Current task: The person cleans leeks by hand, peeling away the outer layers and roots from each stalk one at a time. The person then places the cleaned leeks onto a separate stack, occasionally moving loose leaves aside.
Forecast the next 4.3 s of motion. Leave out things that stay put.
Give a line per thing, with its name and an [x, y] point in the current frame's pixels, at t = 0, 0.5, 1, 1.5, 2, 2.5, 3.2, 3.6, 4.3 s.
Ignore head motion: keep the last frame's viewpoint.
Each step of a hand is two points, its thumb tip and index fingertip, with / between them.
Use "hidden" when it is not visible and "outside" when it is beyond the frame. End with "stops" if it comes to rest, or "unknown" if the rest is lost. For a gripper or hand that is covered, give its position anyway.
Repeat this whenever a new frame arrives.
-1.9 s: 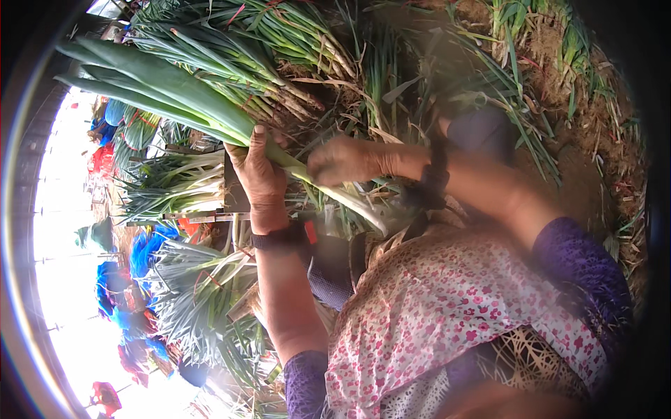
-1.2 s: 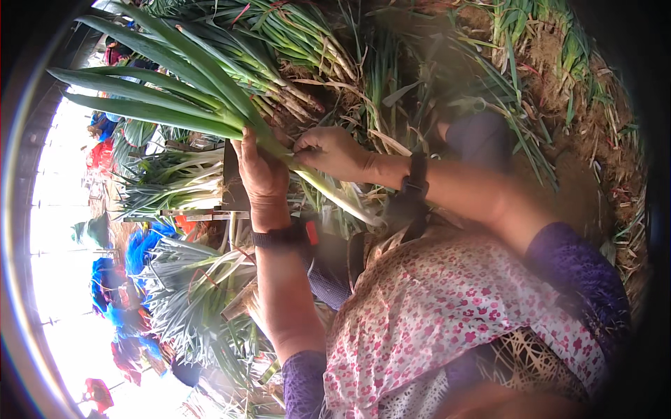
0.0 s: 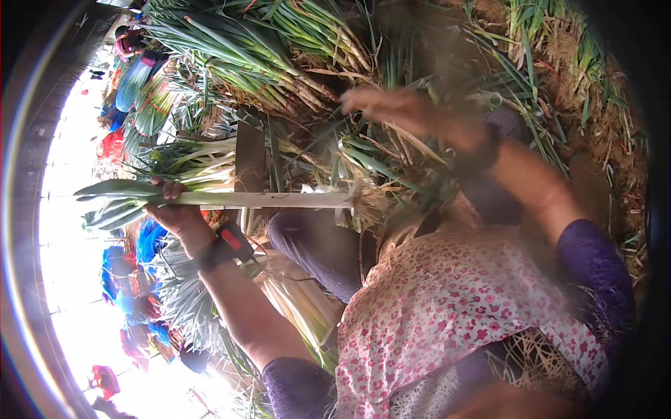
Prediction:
thick leek: [210, 198] [211, 239] [218, 213] [241, 325] [305, 351] hidden hidden hidden hidden
slender leek with bright green leaves: hidden hidden hidden hidden hidden hidden [399, 84] [394, 88] [414, 93]
left hand: [140, 201]/[151, 181] [146, 255]/[156, 236] [166, 226]/[187, 202] [205, 377]/[201, 368] [323, 374]/[323, 378] [298, 370]/[303, 360] [310, 120]/[318, 116] [331, 132]/[337, 130] [331, 119]/[337, 117]
right hand: [367, 115]/[345, 102] [437, 138]/[437, 132] [318, 228]/[314, 212] [321, 148]/[331, 156] [371, 149]/[376, 151] [420, 140]/[421, 134] [412, 121]/[421, 118] [403, 130]/[418, 110] [423, 140]/[421, 136]

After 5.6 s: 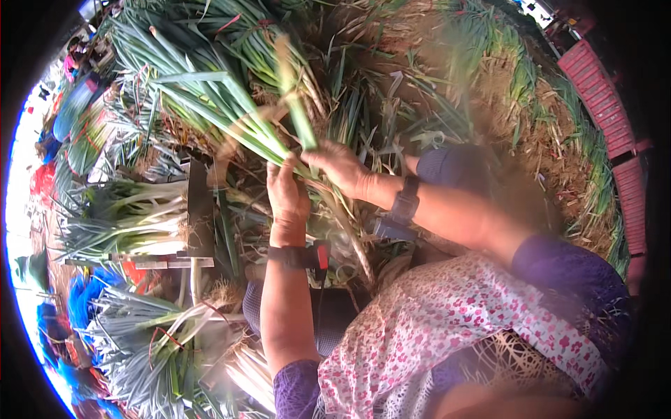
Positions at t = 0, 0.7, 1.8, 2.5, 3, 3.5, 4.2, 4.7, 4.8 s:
slender leek with bright green leaves: [288, 160] [230, 190] [267, 171] [235, 205] [245, 185] [290, 163] [335, 141] [231, 145] [245, 146]
slender leek with dark leaves: hidden hidden hidden hidden [339, 176] [326, 133] [351, 119] [262, 138] [277, 133]
left hand: [288, 157]/[284, 147] [178, 186]/[186, 183] [275, 161]/[282, 169] [221, 200]/[221, 194] [248, 178]/[246, 166] [304, 155]/[313, 158] [362, 137]/[357, 131] [254, 114]/[249, 112] [259, 111]/[256, 112]
right hand: [306, 155]/[300, 156] [446, 203]/[449, 201] [428, 127]/[412, 130] [135, 221]/[126, 212] [337, 222]/[343, 211] [393, 202]/[386, 194] [378, 139]/[370, 143] [423, 185]/[421, 178] [421, 174]/[417, 153]

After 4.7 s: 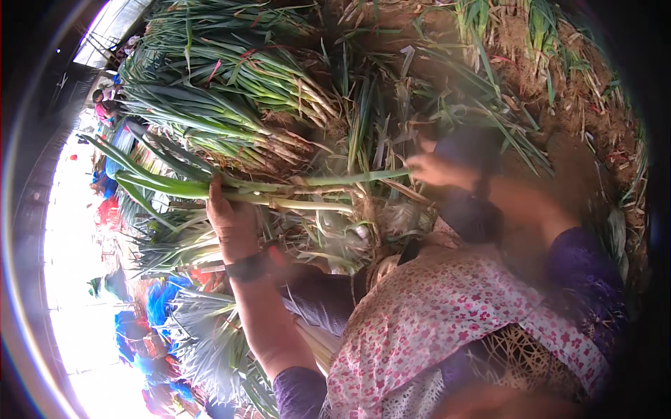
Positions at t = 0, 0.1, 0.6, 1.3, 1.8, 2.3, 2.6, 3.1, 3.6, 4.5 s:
slender leek with bright green leaves: [220, 193] [228, 191] [267, 179] [263, 184] [225, 205] [247, 201] [246, 212] [225, 229] [200, 247] [275, 212]
slender leek with dark leaves: [236, 184] [244, 178] [274, 162] [271, 165] [233, 190] [254, 187] [259, 198] [233, 219] [204, 234] [278, 205]
long leek with withered outer leaf: hidden hidden hidden hidden [340, 150] [340, 150] [340, 150] [340, 150] [340, 150] [274, 145]
left hand: [222, 173]/[223, 168] [223, 170]/[225, 168] [270, 159]/[276, 149] [263, 164]/[263, 161] [208, 192]/[216, 189] [264, 187]/[263, 174] [265, 204]/[268, 181] [213, 212]/[218, 198] [174, 226]/[178, 218] [291, 202]/[289, 202]
right hand: [406, 178]/[406, 170] [399, 168]/[394, 146] [315, 171]/[304, 169] [323, 189]/[321, 178] [392, 182]/[378, 167] [306, 202]/[311, 200] [311, 205]/[315, 210] [411, 209]/[412, 203] [401, 185]/[399, 179] [346, 161]/[349, 164]

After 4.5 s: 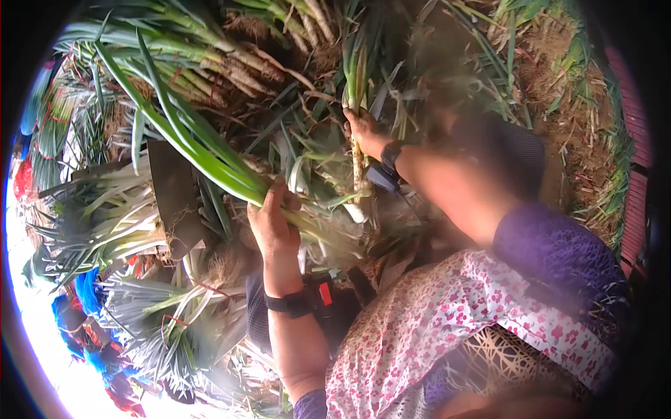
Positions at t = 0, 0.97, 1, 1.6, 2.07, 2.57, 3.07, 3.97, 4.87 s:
slender leek with bright green leaves: [252, 196] [331, 146] [310, 154] [287, 337] [341, 233] [280, 210] [182, 260] outside [93, 224]
slender leek with dark leaves: [257, 183] hidden hidden [313, 321] [347, 245] [294, 217] [192, 261] outside [99, 226]
long leek with withered outer leaf: [354, 100] hidden [603, 326] outside [544, 357] [412, 282] [196, 257] [214, 416] [85, 218]
large leek with spreading leaves: hidden hidden hidden hidden hidden hidden [422, 122] [378, 97] outside
green and dry outer leaves: hidden hidden hidden hidden [379, 67] [479, 109] [544, 110] hidden hidden
left hand: [281, 181]/[276, 179] [394, 145]/[387, 129] [363, 139]/[360, 125] [270, 359]/[252, 241] [344, 175]/[344, 164] [251, 157]/[253, 153] [114, 253]/[127, 237] outside [92, 240]/[83, 232]
right hand: [346, 110]/[345, 114] [439, 226]/[425, 196] [442, 225]/[428, 200] [414, 234]/[373, 200] [393, 234]/[364, 190] [476, 177]/[464, 204] [559, 140]/[566, 119] [467, 237]/[434, 204] [430, 98]/[408, 76]

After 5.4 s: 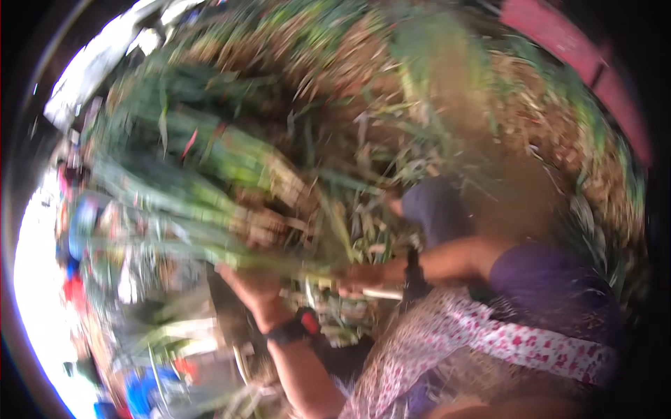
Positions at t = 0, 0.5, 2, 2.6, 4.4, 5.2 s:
large leek with spreading leaves: [262, 264] [253, 234] [254, 244] [258, 237] [220, 293] [243, 229]
left hand: [225, 251]/[239, 227] [249, 244]/[255, 232] [258, 265]/[278, 233] [270, 249]/[274, 229] [164, 287]/[180, 283] [227, 242]/[240, 217]
right hand: [336, 289]/[327, 286] [350, 266]/[341, 274] [366, 234]/[373, 235] [307, 264]/[307, 253] [373, 291]/[374, 288] [287, 257]/[283, 250]

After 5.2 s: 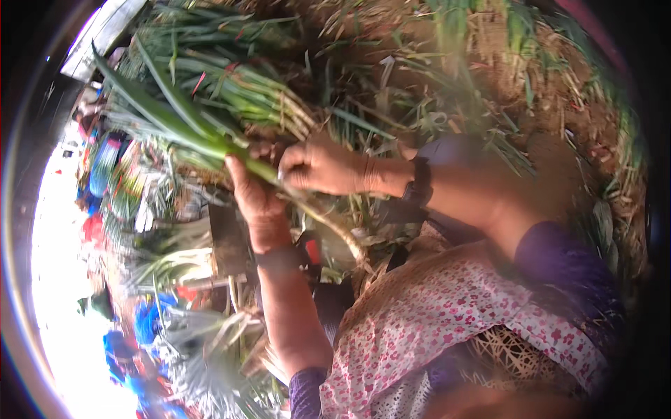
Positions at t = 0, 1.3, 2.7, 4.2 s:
large leek with spreading leaves: [246, 160] [186, 252] [176, 251] hidden
leafy unpeeled leek: [346, 172] [346, 172] [358, 169] [275, 186]
left hand: [222, 169]/[240, 144] [149, 251]/[149, 258] [219, 238]/[220, 234] [264, 185]/[267, 175]
right hand: [288, 190]/[284, 182] [463, 178]/[454, 158] [328, 172]/[331, 170] [334, 216]/[335, 205]

